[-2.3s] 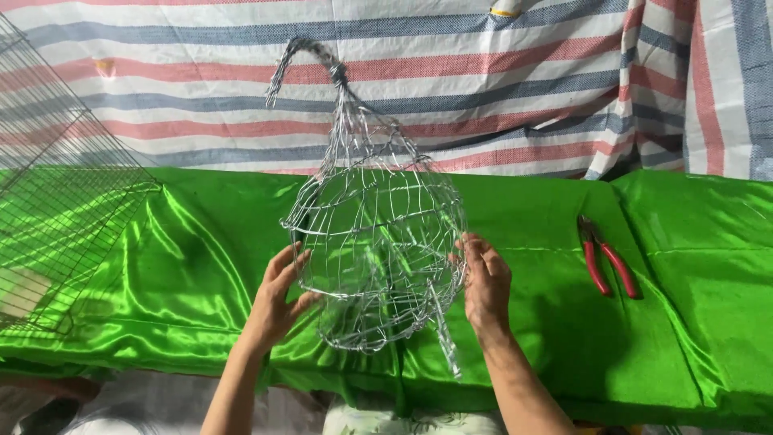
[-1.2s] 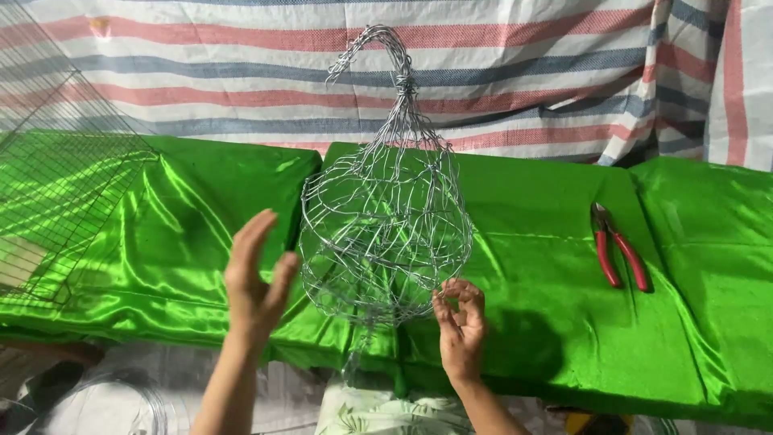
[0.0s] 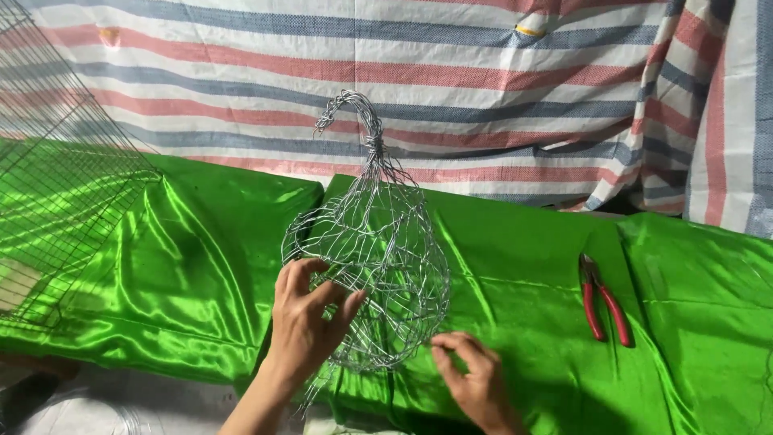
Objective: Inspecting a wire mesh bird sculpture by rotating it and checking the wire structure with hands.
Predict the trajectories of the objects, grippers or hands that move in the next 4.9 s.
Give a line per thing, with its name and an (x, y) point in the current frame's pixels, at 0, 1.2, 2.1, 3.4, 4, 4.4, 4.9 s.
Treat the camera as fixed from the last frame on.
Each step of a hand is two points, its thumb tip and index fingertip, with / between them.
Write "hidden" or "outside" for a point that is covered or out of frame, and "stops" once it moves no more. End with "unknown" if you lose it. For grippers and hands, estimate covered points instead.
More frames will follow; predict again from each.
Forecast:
silver wire mesh bird sculpture: (372, 256) (330, 214) (328, 215) (396, 222) (398, 228) (399, 230) (396, 238)
left hand: (360, 297)/(339, 303) (322, 256)/(307, 261) (321, 251)/(307, 256) (342, 261)/(340, 253) (343, 243)/(334, 208) (392, 238)/(370, 215) (395, 248)/(371, 221)
right hand: (435, 352)/(433, 342) (350, 231)/(358, 213) (351, 223)/(352, 212) (473, 221)/(470, 211) (455, 230)/(464, 211) (454, 241)/(464, 219) (453, 250)/(465, 228)

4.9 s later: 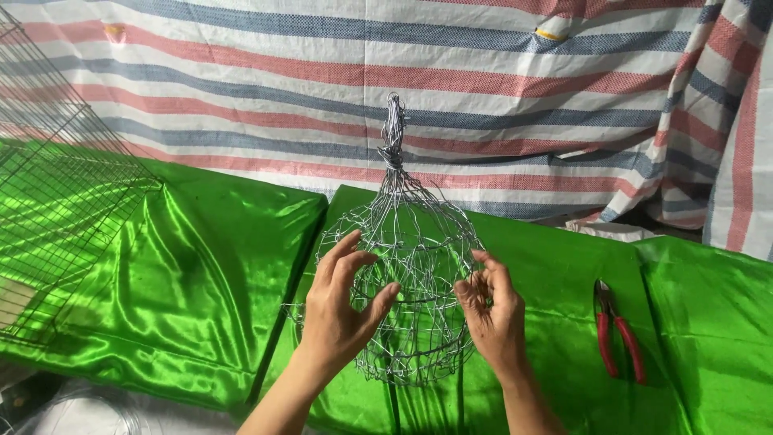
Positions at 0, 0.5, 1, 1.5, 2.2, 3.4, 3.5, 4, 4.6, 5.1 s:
silver wire mesh bird sculpture: (399, 272) (394, 273) (394, 274) (396, 277) (396, 279) (394, 283) (393, 282) (429, 263) (416, 285) (416, 285)
left hand: (396, 288)/(371, 258) (392, 279)/(372, 261) (397, 284)/(369, 260) (387, 282)/(362, 250) (404, 304)/(364, 245) (397, 311)/(343, 251) (392, 309)/(340, 250) (390, 296)/(358, 221) (392, 343)/(373, 298) (398, 340)/(369, 299)
right hand: (460, 286)/(473, 259) (450, 294)/(464, 264) (447, 297)/(463, 266) (445, 299)/(461, 270) (441, 306)/(457, 275) (433, 324)/(455, 280) (435, 325)/(456, 281) (415, 364)/(459, 307) (390, 402)/(398, 345) (402, 395)/(406, 352)

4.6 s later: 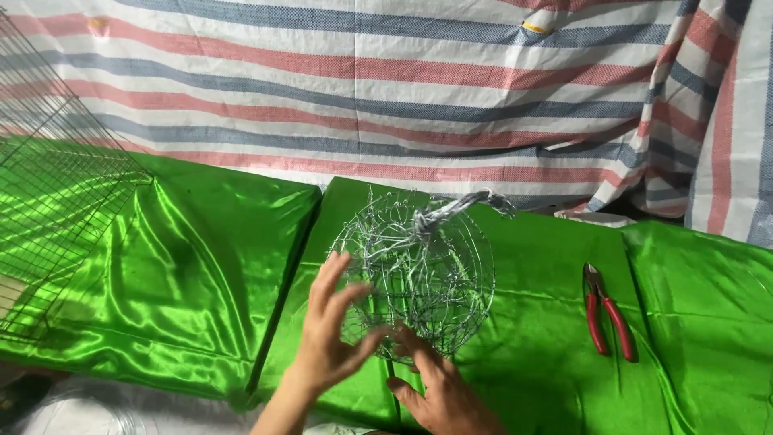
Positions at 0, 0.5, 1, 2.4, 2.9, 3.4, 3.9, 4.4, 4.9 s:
silver wire mesh bird sculpture: (413, 268) (413, 268) (409, 269) (410, 272) (410, 274) (413, 273) (407, 269) (394, 267) (390, 266)
left hand: (389, 325)/(370, 281) (395, 322)/(366, 283) (395, 309)/(355, 268) (397, 332)/(358, 277) (396, 324)/(356, 277) (391, 337)/(343, 279) (365, 338)/(317, 289) (310, 272)/(306, 241) (334, 308)/(301, 266)
right hand: (389, 384)/(395, 329) (400, 377)/(403, 334) (425, 333)/(453, 301) (423, 339)/(438, 308) (422, 341)/(437, 311) (420, 338)/(443, 301) (487, 268)/(484, 247) (459, 342)/(466, 296) (447, 337)/(459, 307)

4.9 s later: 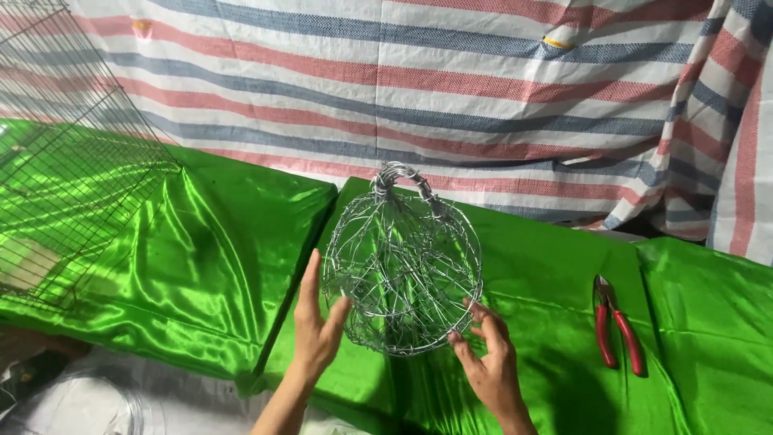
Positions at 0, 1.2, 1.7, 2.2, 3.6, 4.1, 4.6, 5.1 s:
silver wire mesh bird sculpture: (401, 261) (389, 264) (384, 259) (398, 267) (408, 269) (409, 269) (410, 273) (417, 276)
left hand: (345, 295)/(316, 254) (361, 323)/(333, 272) (354, 317)/(329, 269) (374, 276)/(354, 241) (396, 287)/(384, 273) (384, 266)/(373, 275) (393, 261)/(373, 275) (414, 247)/(351, 198)
right hand: (453, 335)/(466, 307) (427, 317)/(435, 303) (388, 303)/(390, 292) (391, 312)/(393, 304) (428, 299)/(423, 286) (426, 302)/(419, 289) (426, 305)/(420, 297) (425, 307)/(418, 298)

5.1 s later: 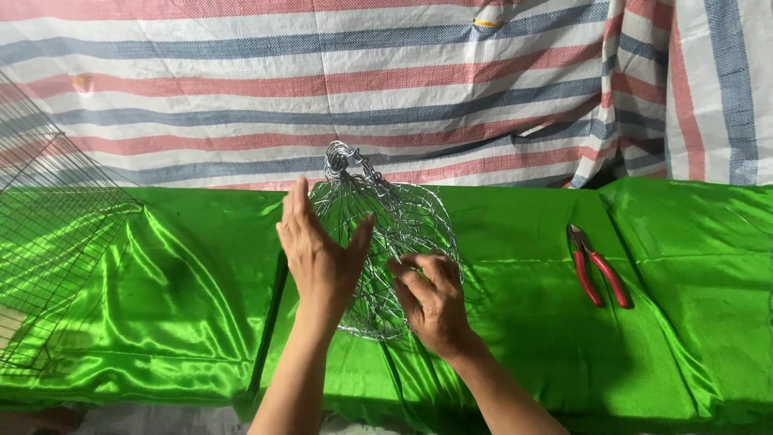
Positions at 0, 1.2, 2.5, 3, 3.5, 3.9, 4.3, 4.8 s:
silver wire mesh bird sculpture: (382, 247) (377, 250) (361, 263) (373, 255) (418, 225) (420, 229) (414, 238) (406, 240)
left hand: (371, 218)/(299, 181) (372, 218)/(318, 179) (327, 249)/(259, 204) (295, 309)/(304, 274) (311, 282)/(339, 267) (343, 304)/(355, 289) (340, 316)/(351, 301) (337, 325)/(340, 313)
right hand: (398, 277)/(389, 269) (405, 280)/(396, 268) (426, 239)/(429, 213) (449, 253)/(447, 238) (521, 242)/(496, 241) (509, 244)/(490, 242) (493, 244)/(483, 246) (480, 244)/(474, 234)

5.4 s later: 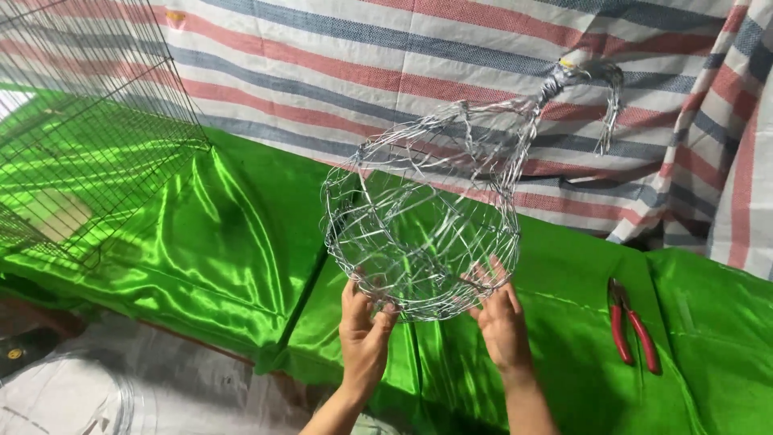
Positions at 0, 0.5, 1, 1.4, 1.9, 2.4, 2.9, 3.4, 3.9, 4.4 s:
silver wire mesh bird sculpture: (431, 210) (443, 227) (450, 227) (459, 236) (439, 245) (422, 249) (417, 251) stops
left hand: (393, 305)/(391, 287) (407, 332)/(405, 318) (410, 325)/(409, 313) (401, 324)/(403, 311) (396, 331)/(398, 313) (354, 331)/(341, 308) (356, 318)/(335, 295) (356, 318)/(340, 295) (357, 321)/(347, 296) (332, 306)/(329, 287)
right hand: (501, 288)/(492, 257) (501, 300)/(493, 262) (492, 306)/(505, 273) (479, 332)/(532, 295) (460, 336)/(509, 301) (445, 353)/(481, 325) (511, 244)/(520, 229) (507, 262)/(501, 258) (501, 291)/(505, 262) (497, 290)/(507, 258)

